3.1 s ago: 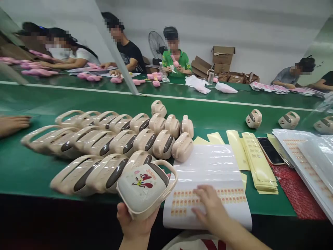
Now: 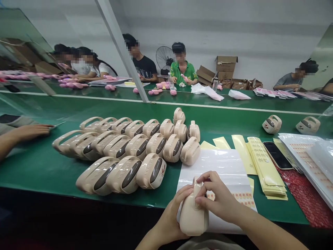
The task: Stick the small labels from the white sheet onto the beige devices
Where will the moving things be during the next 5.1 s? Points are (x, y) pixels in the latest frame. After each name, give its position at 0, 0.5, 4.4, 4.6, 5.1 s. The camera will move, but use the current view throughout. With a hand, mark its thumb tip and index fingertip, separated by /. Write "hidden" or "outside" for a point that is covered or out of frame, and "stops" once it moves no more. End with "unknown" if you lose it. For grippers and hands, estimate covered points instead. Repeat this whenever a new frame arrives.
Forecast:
beige device with handle and cartoon print: (194, 210) (195, 211) (256, 121) stops
beige device with handle and cartoon print: (179, 115) (179, 115) hidden (211, 174) (217, 171)
right hand: (196, 200)/(198, 204) (200, 199)/(199, 204) (266, 160)/(266, 164) stops

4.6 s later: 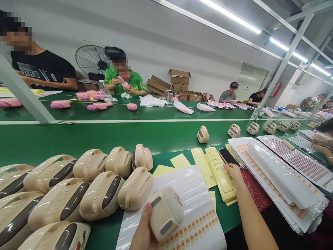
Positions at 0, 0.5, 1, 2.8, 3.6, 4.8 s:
beige device with handle and cartoon print: (165, 212) (170, 207) (175, 206) hidden outside outside
left hand: (150, 200)/(157, 196) (158, 193)/(161, 189) (165, 192)/(165, 187) unknown
right hand: (223, 164)/(223, 168) (223, 163)/(223, 167) (196, 186)/(199, 189) outside outside outside

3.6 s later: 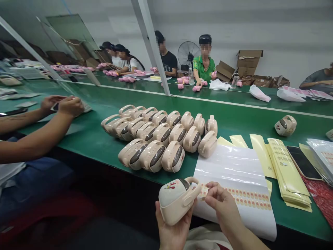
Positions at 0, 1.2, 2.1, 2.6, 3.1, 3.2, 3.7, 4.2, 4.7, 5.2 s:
beige device with handle and cartoon print: (177, 200) (189, 194) (170, 199) (197, 200) (206, 206) (206, 206) (204, 206) (207, 212) (203, 188) (205, 186)
left hand: (161, 203)/(176, 190) (175, 195)/(186, 185) (152, 205)/(168, 188) (202, 228)/(188, 182) (206, 230)/(204, 189) (205, 230)/(204, 189) (200, 226)/(200, 189) (200, 232)/(202, 191) (191, 187)/(202, 176) (196, 178)/(208, 174)
right hand: (201, 198)/(203, 199) (200, 192)/(203, 196) (198, 201)/(195, 205) (208, 193)/(211, 194) (208, 198)/(212, 199) (208, 198)/(212, 200) (211, 201)/(206, 194) (209, 212)/(206, 184) (226, 179)/(225, 174) (219, 191)/(215, 186)

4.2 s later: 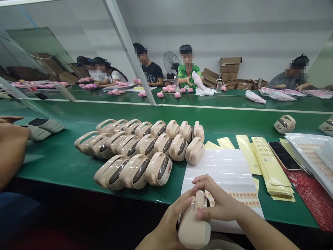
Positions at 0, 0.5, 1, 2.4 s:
beige device with handle and cartoon print: (195, 222) (190, 197) (193, 194) (211, 189)
left hand: (190, 245)/(188, 201) (178, 199)/(189, 185) (184, 188)/(195, 181) unknown
right hand: (195, 222)/(191, 193) (212, 184)/(211, 178) (207, 196)/(202, 192) (226, 182)/(226, 190)

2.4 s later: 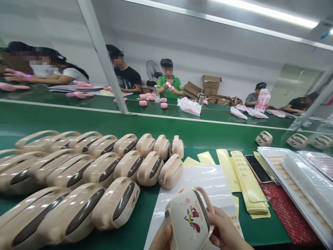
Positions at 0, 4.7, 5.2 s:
beige device with handle and cartoon print: (188, 219) (227, 140) (227, 140)

